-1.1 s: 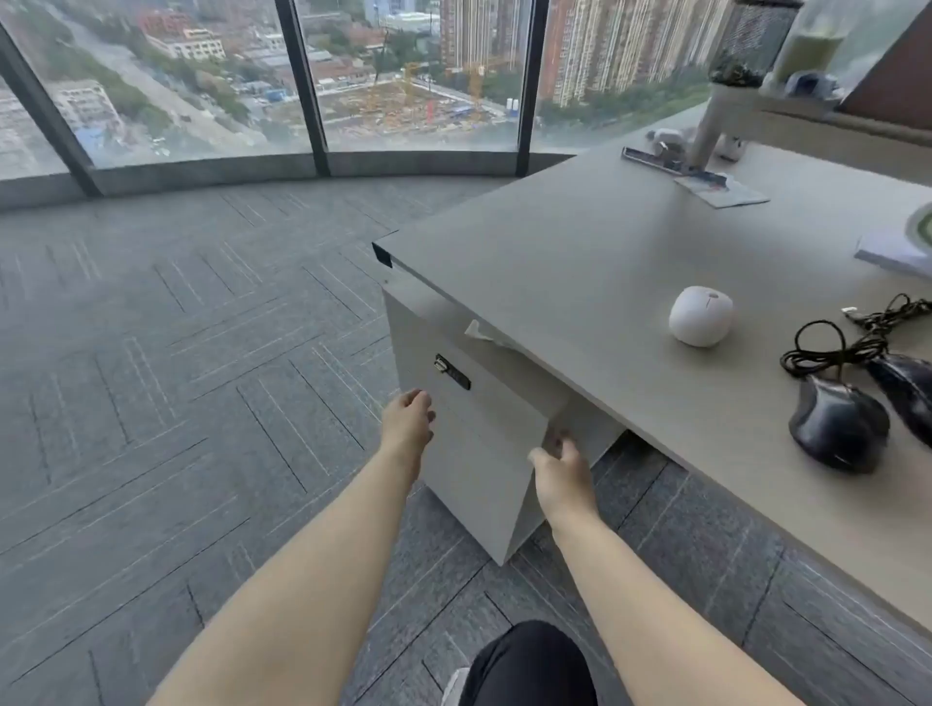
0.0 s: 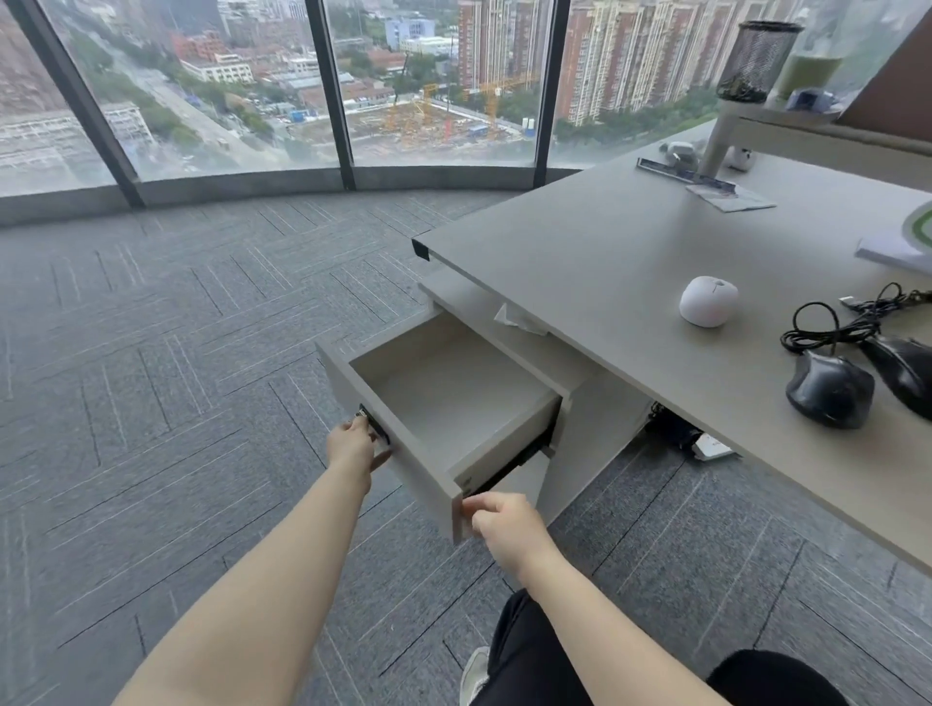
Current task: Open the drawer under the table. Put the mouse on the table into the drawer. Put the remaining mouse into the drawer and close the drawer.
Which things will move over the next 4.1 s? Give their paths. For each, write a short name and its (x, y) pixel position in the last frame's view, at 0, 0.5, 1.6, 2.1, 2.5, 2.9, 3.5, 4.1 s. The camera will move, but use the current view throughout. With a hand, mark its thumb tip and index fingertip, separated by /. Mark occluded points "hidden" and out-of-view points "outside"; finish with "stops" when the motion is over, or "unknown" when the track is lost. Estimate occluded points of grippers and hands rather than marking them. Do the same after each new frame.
light wooden drawer: (444, 410) (404, 440) (410, 428) stops
rounded pinkish-white wireless mouse: (708, 301) (708, 301) (715, 292) (557, 230) (345, 338) (385, 395) (388, 406) (391, 417)
black wired mouse: (830, 389) (830, 389) (836, 363) (772, 221) (519, 271) (455, 387) (475, 423) (475, 423)
left hand: (365, 419)/(372, 422) (276, 475)/(288, 474) (732, 318)/(726, 290) (563, 246)/(536, 212) (355, 345)/(333, 337) (393, 399)/(371, 387) (405, 365)/(393, 354) (869, 371)/(844, 331)
right hand: (480, 521)/(456, 508) (395, 603)/(363, 591) (792, 382)/(803, 342) (738, 252)/(761, 176) (499, 289)/(506, 240) (457, 398)/(455, 373) (477, 377)/(467, 363) outside

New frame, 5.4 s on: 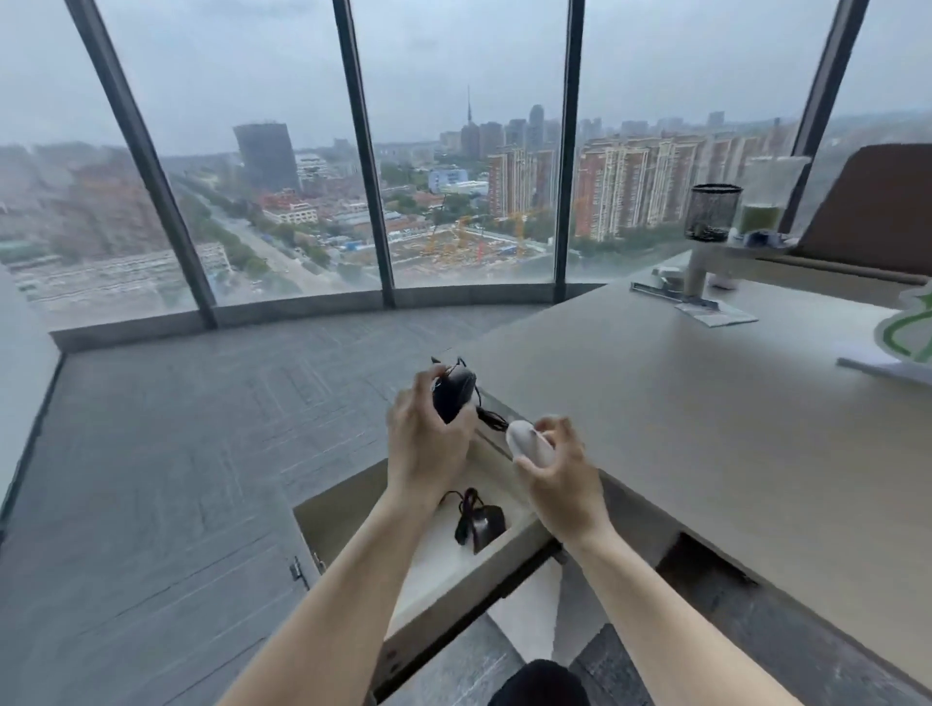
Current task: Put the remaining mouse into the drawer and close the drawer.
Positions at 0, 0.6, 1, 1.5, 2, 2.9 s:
light wooden drawer: (434, 553) (434, 553) (434, 553) (405, 546) (407, 556) (481, 482)
glossy black wired mouse: (453, 392) (407, 533) (385, 603) (375, 581) stops
flat white wireless mouse: (529, 443) (424, 542) (423, 567) (426, 570) (426, 570) hidden
left hand: (468, 404)/(449, 368) (389, 565)/(370, 546) (395, 541)/(371, 542) (283, 549)/(281, 539) (313, 604)/(327, 564) (464, 505)/(460, 480)
right hand: (515, 457)/(528, 430) (427, 551)/(436, 526) (426, 542)/(431, 529) (336, 608)/(352, 621) (340, 658)/(357, 629) (516, 541)/(567, 526)

